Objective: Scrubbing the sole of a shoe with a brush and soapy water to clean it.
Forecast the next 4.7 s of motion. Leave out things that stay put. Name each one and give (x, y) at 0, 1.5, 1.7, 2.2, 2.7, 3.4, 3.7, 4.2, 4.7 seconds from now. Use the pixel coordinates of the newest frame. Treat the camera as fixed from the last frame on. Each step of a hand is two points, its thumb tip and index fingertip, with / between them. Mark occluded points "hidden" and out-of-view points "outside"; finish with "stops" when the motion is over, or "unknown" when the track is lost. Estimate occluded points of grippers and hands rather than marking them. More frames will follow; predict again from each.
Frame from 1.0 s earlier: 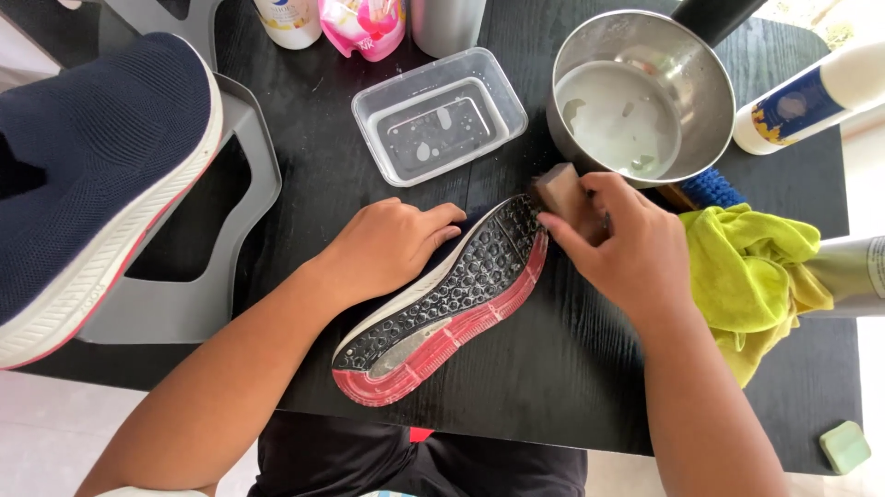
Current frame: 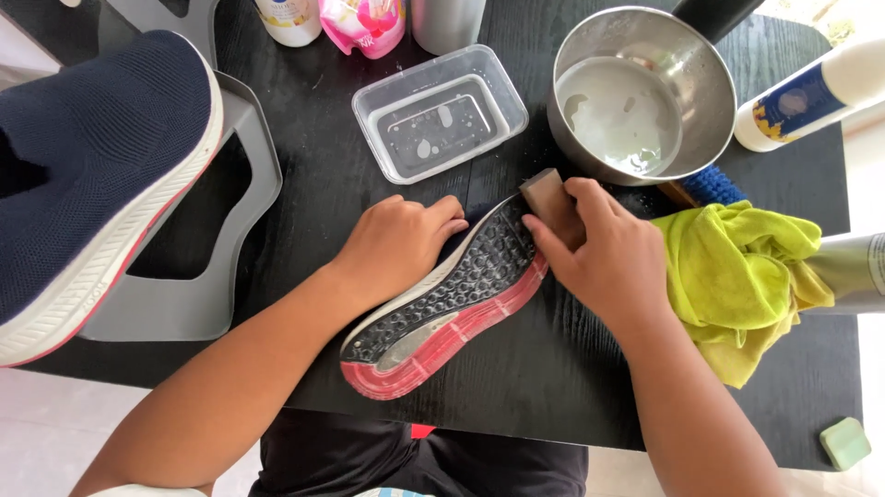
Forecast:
wooden scrub brush: (553, 208) (538, 235) (578, 204) (549, 221) (543, 227) (488, 300) (569, 209) (584, 200) (572, 201)
right hand: (529, 229)/(569, 189) (514, 257)/(545, 218) (546, 227)/(584, 197) (531, 238)/(561, 200) (524, 246)/(556, 214) (470, 316)/(489, 262) (537, 235)/(565, 199) (550, 222)/(587, 188) (547, 215)/(582, 184)

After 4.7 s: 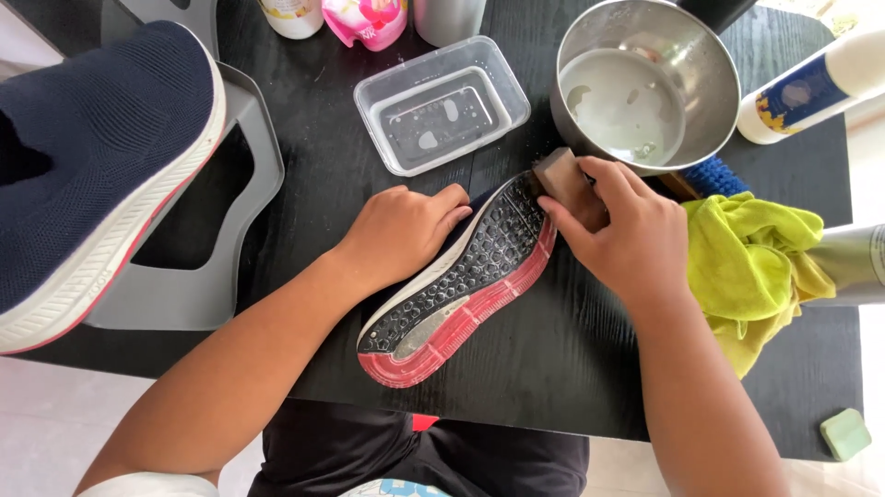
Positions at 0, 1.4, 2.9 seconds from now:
wooden scrub brush: (571, 189) (545, 211) (506, 252)
navy sneaker with red and black sole: (459, 279) (447, 293) (460, 288)
right hand: (546, 203)/(581, 172) (523, 236)/(551, 200) (477, 284)/(504, 254)

